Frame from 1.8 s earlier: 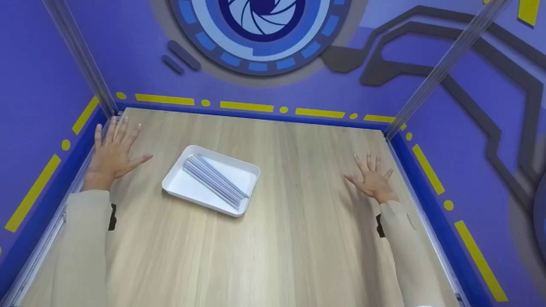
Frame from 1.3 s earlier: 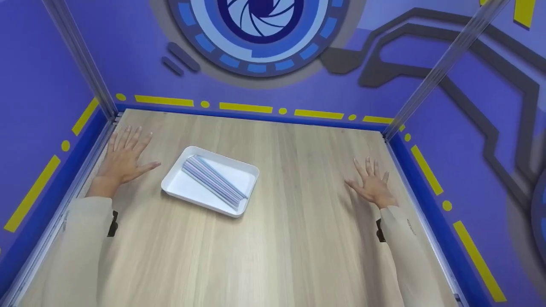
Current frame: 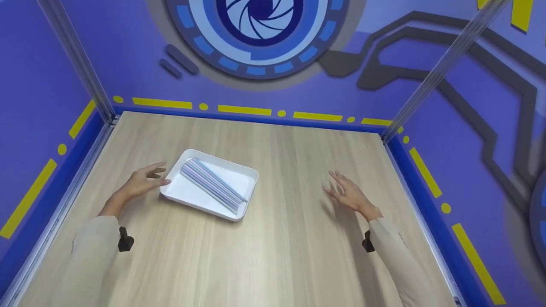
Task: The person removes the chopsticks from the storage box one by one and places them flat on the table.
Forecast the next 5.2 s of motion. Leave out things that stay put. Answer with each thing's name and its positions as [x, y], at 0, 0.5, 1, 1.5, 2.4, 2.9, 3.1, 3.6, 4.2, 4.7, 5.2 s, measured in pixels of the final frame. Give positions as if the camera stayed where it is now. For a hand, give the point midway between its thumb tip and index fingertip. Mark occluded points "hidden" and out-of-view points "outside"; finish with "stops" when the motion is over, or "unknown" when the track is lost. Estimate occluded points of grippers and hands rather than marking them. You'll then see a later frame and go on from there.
white plastic storage tray: [210, 184] [210, 184] [210, 184] [218, 181] [243, 179] stops
left hand: [172, 175] [173, 181] [170, 183] [178, 184] [207, 189] stops
right hand: [332, 185] [327, 189] [328, 191] [327, 187] [321, 182] [310, 181] [303, 178] [288, 172] [265, 170] [257, 175] [254, 174]

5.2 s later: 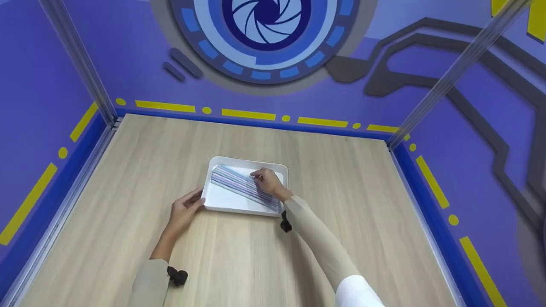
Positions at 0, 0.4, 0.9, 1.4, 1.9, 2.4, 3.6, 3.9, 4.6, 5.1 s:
light blue chopstick: [251, 181] [252, 178] [253, 178] [252, 173] [261, 174] [274, 177] [293, 189] stops
right hand: [257, 181] [255, 182] [255, 183] [256, 177] [263, 171] [276, 171] [296, 186] [297, 188] [297, 190] [301, 178]

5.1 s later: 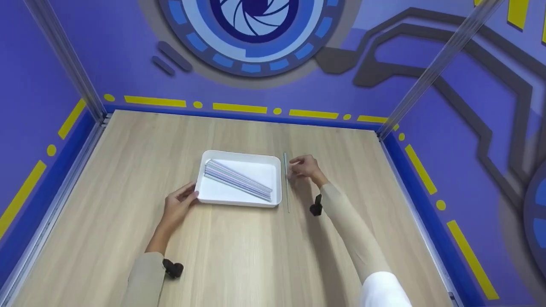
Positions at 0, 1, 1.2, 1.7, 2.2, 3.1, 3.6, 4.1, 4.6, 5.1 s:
light blue chopstick: hidden hidden hidden [236, 166] [239, 165] [247, 159] [258, 162] [280, 166] [296, 172] [298, 177]
right hand: [294, 169] [243, 172] [241, 173] [241, 175] [242, 173] [249, 163] [261, 160] [281, 162] [296, 168] [298, 174]

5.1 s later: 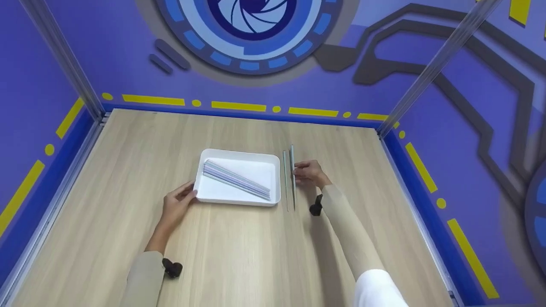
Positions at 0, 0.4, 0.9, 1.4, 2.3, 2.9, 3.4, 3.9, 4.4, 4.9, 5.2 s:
light blue chopstick: [293, 177] [292, 177] [291, 178] [288, 163] stops
pink chopstick: hidden hidden hidden hidden hidden hidden [233, 174] [235, 172] [234, 163] [239, 154] [243, 160]
right hand: [297, 173] [295, 176] [295, 177] [298, 176] [255, 158] [227, 169] [228, 170] [230, 169] [232, 162] [238, 149] [243, 147]

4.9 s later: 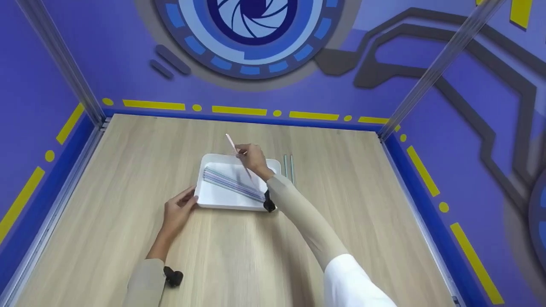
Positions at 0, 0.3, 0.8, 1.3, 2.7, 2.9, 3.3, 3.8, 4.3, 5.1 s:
pink chopstick: [240, 159] [245, 166] [252, 173] [262, 176] [303, 182] [304, 184] [301, 181] [300, 180] [296, 183] [296, 183]
right hand: [239, 154] [244, 152] [253, 156] [262, 157] [303, 167] [303, 170] [301, 174] [301, 174] [307, 171] [290, 166]

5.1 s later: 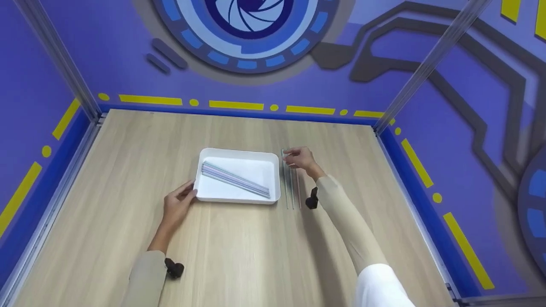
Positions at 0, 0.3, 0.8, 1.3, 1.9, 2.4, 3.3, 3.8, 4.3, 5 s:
pale green chopstick: hidden hidden hidden [233, 174] [235, 171] [238, 164] [259, 160] [281, 162] [300, 168] [304, 178]
right hand: [287, 159] [272, 157] [249, 168] [231, 171] [232, 172] [237, 164] [261, 151] [284, 152] [302, 157] [307, 169]

